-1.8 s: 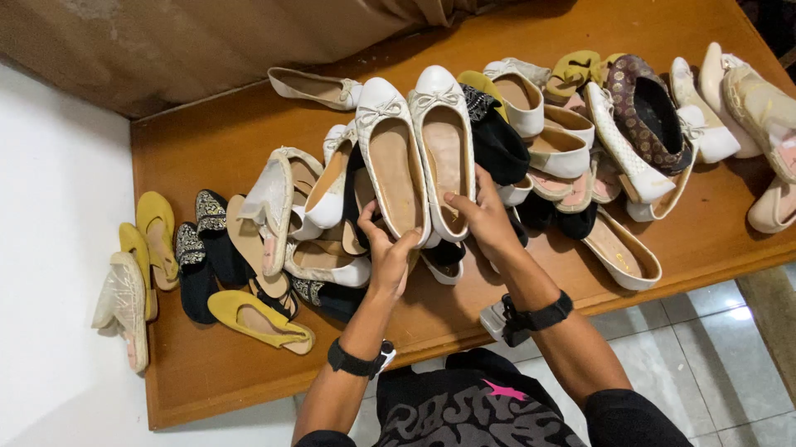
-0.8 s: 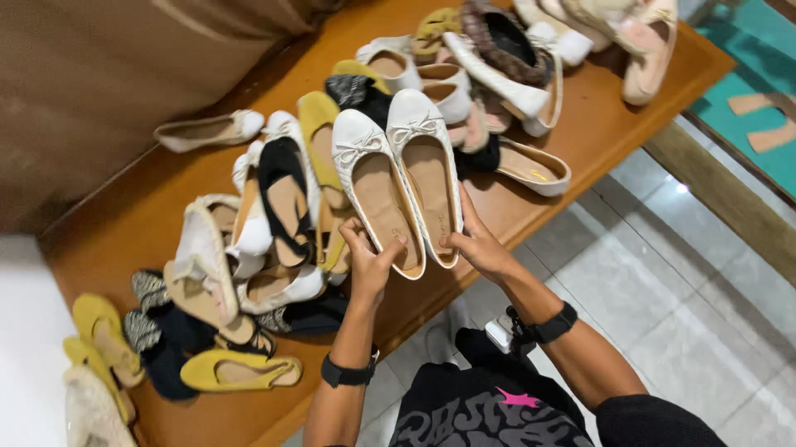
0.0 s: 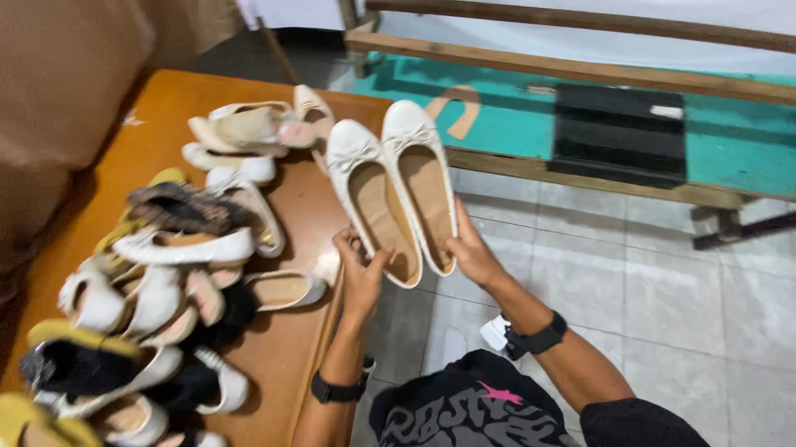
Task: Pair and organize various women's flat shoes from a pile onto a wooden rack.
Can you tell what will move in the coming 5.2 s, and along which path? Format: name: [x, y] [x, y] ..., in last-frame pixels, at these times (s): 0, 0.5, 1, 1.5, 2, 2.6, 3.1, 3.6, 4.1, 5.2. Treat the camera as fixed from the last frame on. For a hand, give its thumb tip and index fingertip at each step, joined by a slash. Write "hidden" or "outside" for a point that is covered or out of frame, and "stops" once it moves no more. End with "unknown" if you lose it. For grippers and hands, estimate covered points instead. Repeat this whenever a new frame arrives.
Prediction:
white ballet flat with bow: [373, 202] [504, 147] [457, 62] [417, 27] [401, 29] [403, 21] [392, 25] stops
white ballet flat with bow: [422, 184] [552, 146] [498, 63] [452, 34] [427, 40] [429, 32] [423, 29] stops
maroon flat with gold flowers: [193, 196] [193, 196] [193, 196] [193, 196] [193, 196] [193, 196] [193, 196] [193, 196] [193, 196] [217, 197]
left hand: [387, 248]/[360, 234] [518, 172]/[500, 161] [459, 69]/[449, 64] [406, 9]/[403, 9] outside outside [375, 27]/[368, 21] [310, 180]/[301, 177] [266, 346]/[258, 343] [216, 229]/[204, 229]
right hand: [441, 245]/[447, 194] [577, 187]/[587, 143] [514, 74]/[514, 47] [459, 13]/[457, 12] outside/[434, 2] outside [422, 23]/[417, 20] [341, 133]/[334, 136] [277, 270]/[267, 273] [246, 205]/[252, 205]

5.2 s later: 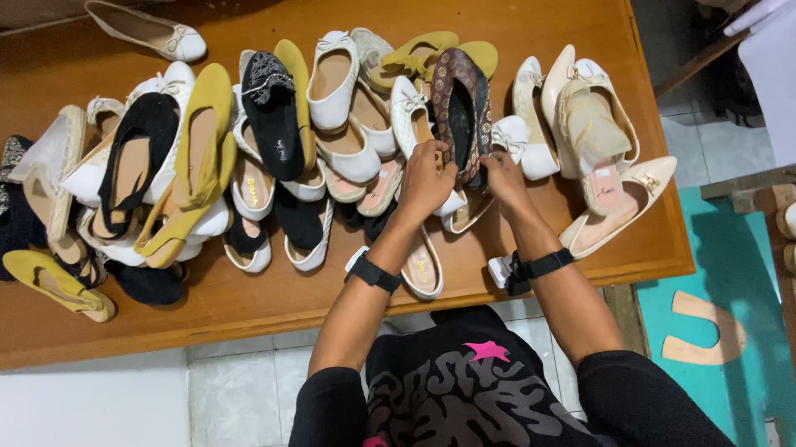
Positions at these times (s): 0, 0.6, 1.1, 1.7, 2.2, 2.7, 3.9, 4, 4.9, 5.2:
maroon flat with gold flowers: [453, 114] [446, 128] [433, 141] [406, 131] [408, 132] [404, 141] [616, 288] [640, 318] [739, 437] outside
maroon flat with gold flowers: [479, 118] [482, 132] [472, 144] [486, 119] [465, 123] [464, 134] [681, 357] [704, 394] outside outside
left hand: [451, 163]/[445, 147] [442, 157]/[421, 136] [405, 178]/[403, 148] [392, 185]/[383, 155] [429, 181]/[394, 148] [430, 186]/[398, 153] [600, 353]/[639, 300] [632, 392]/[681, 340] outside outside
right hand: [484, 158]/[485, 158] [475, 163]/[491, 153] [459, 174]/[465, 166] [478, 181]/[524, 134] [450, 196]/[486, 138] [450, 204]/[490, 142] [610, 381]/[696, 380] [632, 419]/[716, 420] outside outside

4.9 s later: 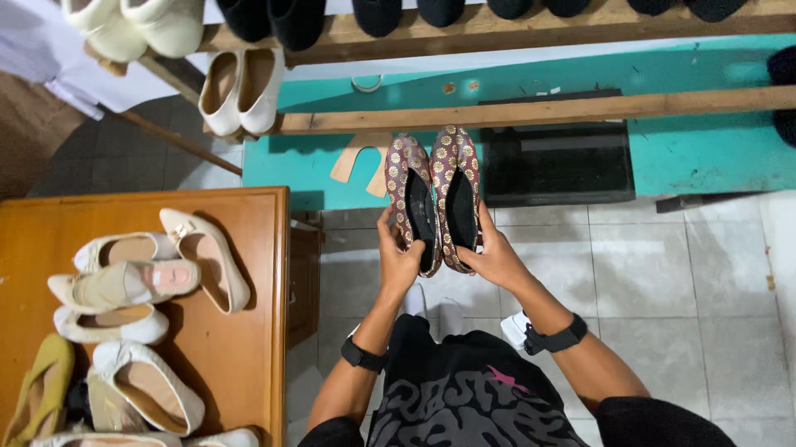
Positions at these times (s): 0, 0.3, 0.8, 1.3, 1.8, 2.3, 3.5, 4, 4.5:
maroon flat with gold flowers: [413, 202] [433, 156] [479, 100] outside outside outside outside outside hidden
maroon flat with gold flowers: [456, 197] [477, 156] [535, 125] outside outside outside outside outside hidden
left hand: [419, 242]/[392, 204] [428, 194]/[412, 152] [443, 137]/[458, 86] [504, 43]/outside outside outside outside outside outside
right hand: [453, 249]/[476, 190] [464, 207]/[495, 155] [494, 179]/[547, 127] [627, 46]/outside outside outside outside outside outside

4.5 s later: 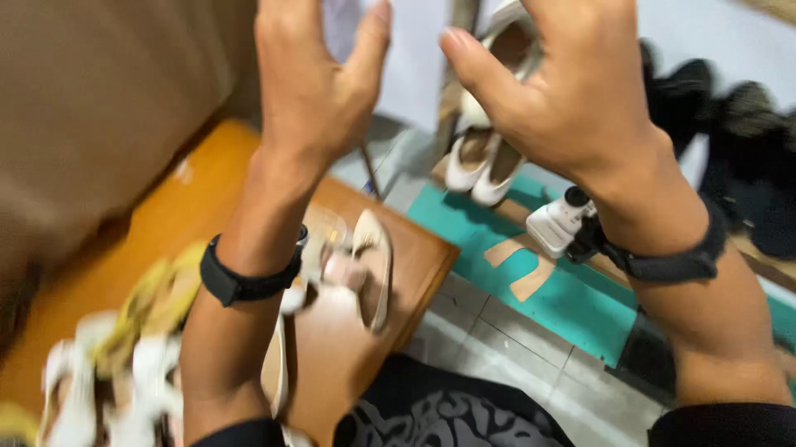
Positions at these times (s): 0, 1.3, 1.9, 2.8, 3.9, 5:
white quilted flat with bow: hidden [187, 363] [187, 363] [187, 363] [219, 351] [147, 377]
white quilted flat with bow: hidden [254, 326] [254, 326] [254, 326] [256, 315] [205, 322]
left hand: [355, 44]/[323, 11] outside [240, 377]/[231, 362] [187, 349]/[169, 349] [197, 413]/[183, 411] outside
right hand: [432, 84]/[458, 35] outside/[209, 439] [305, 307]/[298, 288] [240, 289]/[225, 275] [247, 353]/[228, 332] [204, 381]/[176, 351]

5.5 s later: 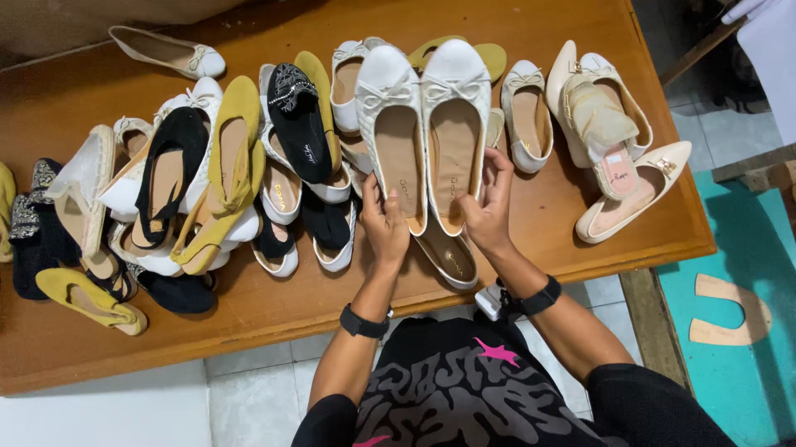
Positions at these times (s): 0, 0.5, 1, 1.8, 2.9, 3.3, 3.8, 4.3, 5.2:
white quilted flat with bow: [392, 137] [393, 144] [454, 158] [758, 290] outside outside outside outside outside
white quilted flat with bow: [455, 134] [449, 139] [514, 165] outside outside outside outside outside outside
left hand: [391, 190]/[381, 171] [413, 209]/[391, 175] [479, 237]/[449, 182] [789, 399]/outside outside outside outside outside [672, 155]/[675, 149]
right hand: [463, 195]/[484, 150] [458, 199]/[479, 149] [519, 229]/[550, 179] outside outside outside outside outside outside

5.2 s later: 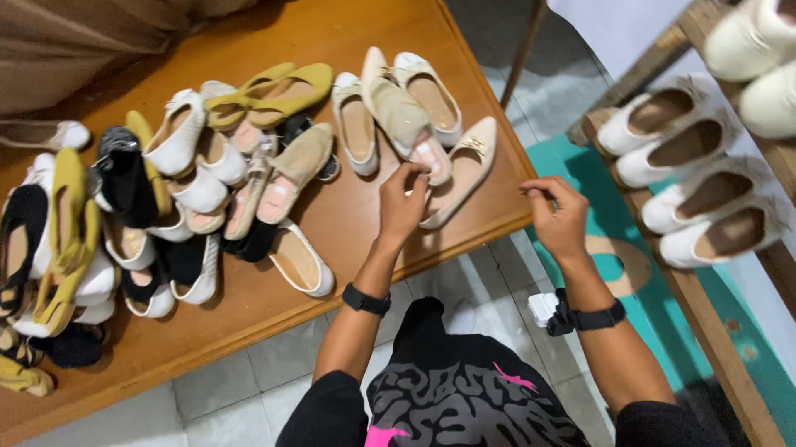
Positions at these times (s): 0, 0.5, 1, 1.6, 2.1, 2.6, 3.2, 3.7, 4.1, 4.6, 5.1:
cream flat with white toe cap and bow: [356, 123] [354, 126] [351, 128] [348, 121] [314, 89] [349, 84] [499, 206] [527, 244] [575, 287] [610, 320] [735, 290]
cream flat with white toe cap and bow: [429, 97] [432, 100] [434, 105] [441, 85] [405, 49] [415, 85] [559, 226] [589, 280] [628, 321] [643, 357] [753, 340]
left hand: [424, 176]/[428, 169] [362, 170]/[339, 154] [355, 171]/[349, 165] [344, 162]/[334, 151] [327, 148]/[317, 157] [330, 153]/[339, 156] [467, 283]/[464, 216] [493, 330]/[502, 273] [548, 378]/[567, 328] [587, 381]/[609, 341] [697, 318]/[713, 285]
right hand: [534, 189]/[526, 186] [432, 144]/[434, 126] [437, 152]/[439, 139] [430, 131]/[437, 126] [391, 127]/[398, 117] [360, 175]/[361, 164] [496, 321]/[492, 319] [544, 368]/[617, 348] [605, 423]/[682, 400] outside/[723, 440] [736, 382]/outside

